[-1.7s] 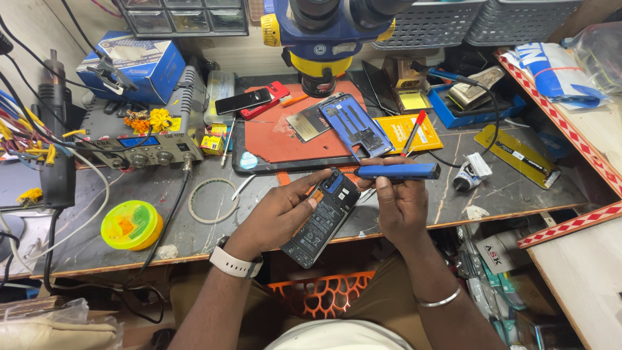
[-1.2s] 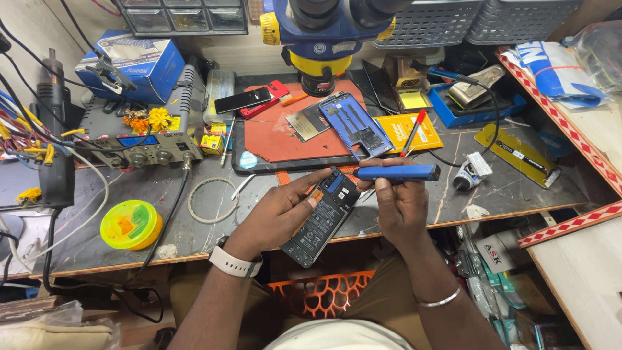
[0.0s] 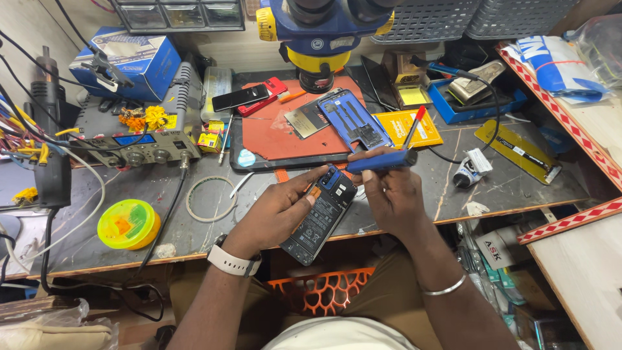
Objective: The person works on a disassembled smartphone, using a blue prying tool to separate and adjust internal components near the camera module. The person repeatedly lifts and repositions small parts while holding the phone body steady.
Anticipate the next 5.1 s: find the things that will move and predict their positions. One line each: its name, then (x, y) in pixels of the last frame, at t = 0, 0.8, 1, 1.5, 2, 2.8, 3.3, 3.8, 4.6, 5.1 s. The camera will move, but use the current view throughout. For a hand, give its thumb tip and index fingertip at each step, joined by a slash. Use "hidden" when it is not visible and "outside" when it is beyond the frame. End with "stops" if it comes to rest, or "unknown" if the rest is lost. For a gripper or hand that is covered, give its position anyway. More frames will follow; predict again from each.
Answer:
blue pen-shaped tool: (381, 161) (377, 156) (377, 156) (378, 155) (432, 99) (352, 134) (378, 124) (369, 144) (355, 178) (341, 171)
opened black smartphone with exposed battery: (320, 217) (320, 216) (319, 216) (320, 216) (322, 215) (321, 214) (323, 215) (339, 202) (325, 217) (326, 219)
left hand: (312, 200)/(326, 170) (313, 198)/(327, 170) (313, 198)/(327, 169) (311, 200)/(325, 169) (314, 200)/(328, 168) (311, 199)/(325, 168) (314, 203)/(328, 171) (338, 184)/(344, 153) (319, 199)/(329, 176) (321, 200)/(333, 183)
right hand: (368, 171)/(369, 154) (364, 167)/(362, 154) (364, 166)/(363, 153) (366, 165)/(363, 152) (410, 113)/(411, 105) (354, 147)/(354, 137) (373, 136)/(386, 135) (374, 178)/(384, 170) (342, 188)/(342, 177) (338, 188)/(334, 177)

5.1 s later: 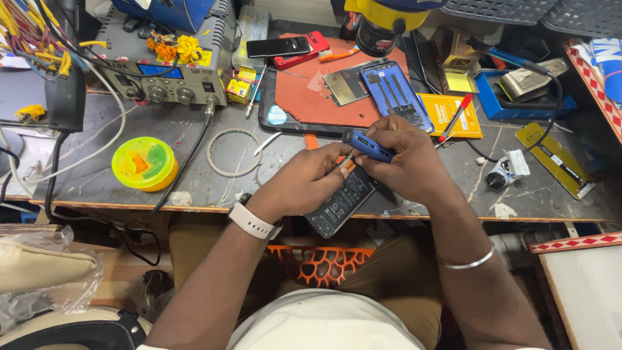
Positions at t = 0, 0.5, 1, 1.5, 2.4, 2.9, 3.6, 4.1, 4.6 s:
blue pen-shaped tool: (369, 147) (356, 135) (353, 129) (347, 129) (445, 138) (420, 168) (417, 158) stops
left hand: (343, 174)/(358, 158) (343, 173)/(351, 154) (341, 173)/(347, 162) (341, 173)/(345, 167) (335, 172)/(348, 154) stops
right hand: (362, 164)/(360, 152) (362, 162)/(363, 151) (360, 161)/(358, 147) (355, 160)/(357, 150) (431, 143)/(421, 132) (400, 167)/(418, 153) (396, 164)/(410, 143) (390, 163)/(401, 143) (393, 164)/(404, 146)

